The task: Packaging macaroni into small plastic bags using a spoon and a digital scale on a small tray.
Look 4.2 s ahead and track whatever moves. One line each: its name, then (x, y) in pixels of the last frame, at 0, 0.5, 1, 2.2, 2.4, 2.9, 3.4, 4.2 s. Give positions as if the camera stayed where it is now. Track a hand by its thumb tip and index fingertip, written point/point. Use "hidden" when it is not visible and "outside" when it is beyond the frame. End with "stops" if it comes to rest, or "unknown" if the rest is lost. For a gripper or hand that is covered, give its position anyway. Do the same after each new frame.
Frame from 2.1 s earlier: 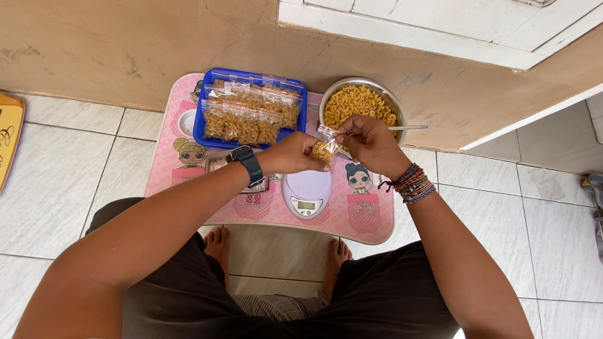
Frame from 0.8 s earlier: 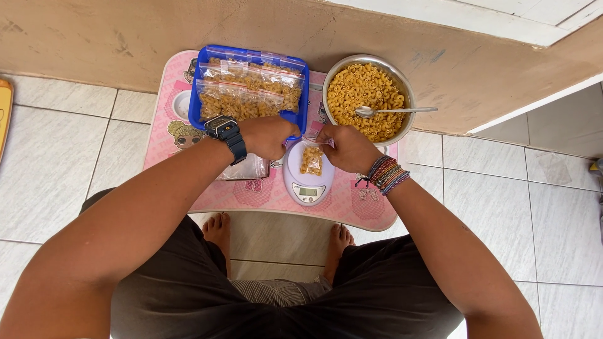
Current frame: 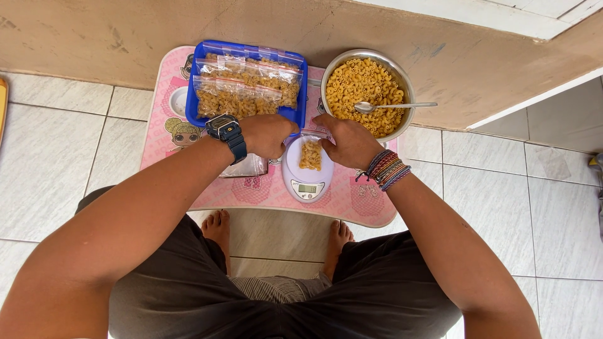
small zip bag of macaroni: (311, 153) (311, 153) (311, 153) (311, 153) (311, 153) (311, 153) (311, 153) (312, 135)
left hand: (279, 148)/(289, 139) (279, 151)/(283, 144) (281, 151)/(279, 145) (284, 149)/(282, 144) (284, 149)/(281, 144) (284, 150)/(281, 145) (284, 150)/(280, 146) (297, 152)/(300, 132)
right hand: (324, 142)/(317, 124) (348, 121)/(341, 114) (351, 132)/(346, 121) (350, 133)/(346, 126) (350, 134)/(346, 127) (334, 129)/(330, 117) (324, 142)/(309, 119) (327, 131)/(319, 118)

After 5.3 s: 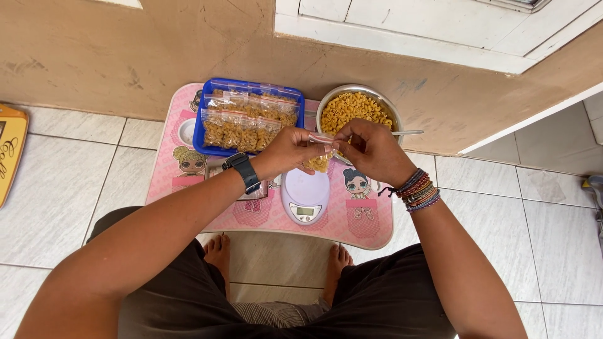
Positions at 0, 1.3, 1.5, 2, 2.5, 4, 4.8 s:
small zip bag of macaroni: (319, 154) (322, 142) (319, 141) (324, 147) (324, 149) (327, 157) (328, 161)
left hand: (327, 152)/(328, 141) (328, 137)/(330, 129) (325, 137)/(327, 129) (330, 142)/(332, 132) (324, 144)/(326, 135) (331, 151)/(335, 142) (330, 155)/(334, 149)
right hand: (339, 144)/(339, 140) (344, 123)/(345, 118) (346, 124)/(347, 117) (343, 136)/(343, 129) (346, 138)/(345, 131) (338, 144)/(339, 139) (335, 146)/(333, 142)

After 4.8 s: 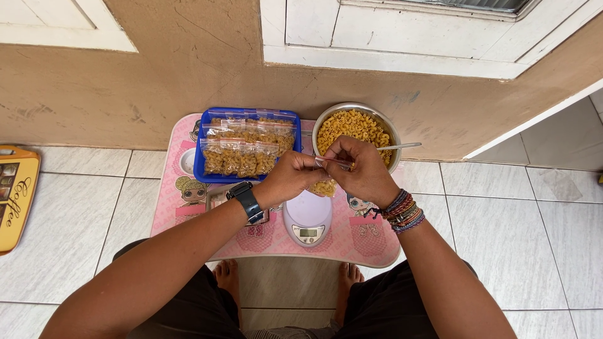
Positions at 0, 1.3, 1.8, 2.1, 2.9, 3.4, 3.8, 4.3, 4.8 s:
small zip bag of macaroni: (324, 179) (293, 145) (287, 159) stops
clear plastic zip bag: hidden hidden hidden hidden hidden hidden (245, 206) (243, 203) (298, 151)
left hand: (326, 173)/(329, 167) (296, 145)/(301, 135) (286, 159)/(286, 153) (287, 161)/(288, 154) (281, 158)/(285, 139) (255, 214)/(259, 187) (254, 202)/(258, 194) (250, 181)/(263, 179) (283, 136)/(286, 120)
right hand: (329, 164)/(327, 161) (342, 145)/(352, 127) (340, 146)/(350, 128) (340, 149)/(349, 129) (344, 147)/(353, 127) (348, 145)/(356, 127) (350, 144)/(358, 126) (348, 147)/(355, 128) (323, 164)/(324, 144)

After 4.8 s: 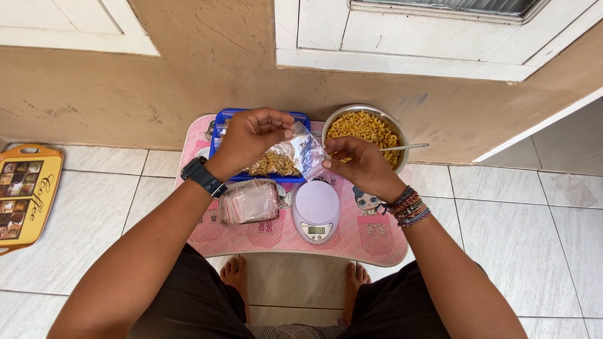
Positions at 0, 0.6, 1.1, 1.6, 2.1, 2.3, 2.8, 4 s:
clear plastic zip bag: (303, 151) (321, 165) (320, 168) (316, 163) (319, 159) (321, 159) (318, 157) (319, 162)
long metal spoon: (396, 148) (396, 148) (396, 148) (396, 148) (396, 148) (381, 150) (377, 157) (384, 137)
left hand: (288, 135)/(292, 120) (321, 183)/(325, 133) (325, 183)/(328, 144) (327, 177)/(330, 144) (323, 170)/(325, 143) (325, 171)/(325, 143) (324, 168)/(322, 143) (324, 175)/(322, 149)
right hand: (327, 163)/(328, 145) (329, 163)/(332, 164) (328, 154)/(331, 158) (333, 156)/(339, 147) (374, 141)/(381, 132) (400, 147)/(410, 138) (401, 165)/(407, 161) (410, 130)/(403, 134)

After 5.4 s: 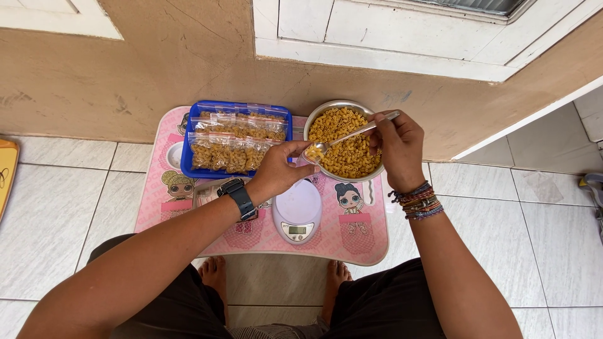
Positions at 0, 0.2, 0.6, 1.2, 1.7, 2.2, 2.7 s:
long metal spoon: (354, 134) (341, 139) (381, 123) (369, 141) (371, 136) (374, 128) (352, 136)
right hand: (381, 118)/(371, 120) (365, 124)/(355, 123) (413, 109)/(401, 111) (385, 128)/(380, 133) (397, 124)/(389, 127) (402, 115)/(391, 118) (381, 116)/(371, 118)

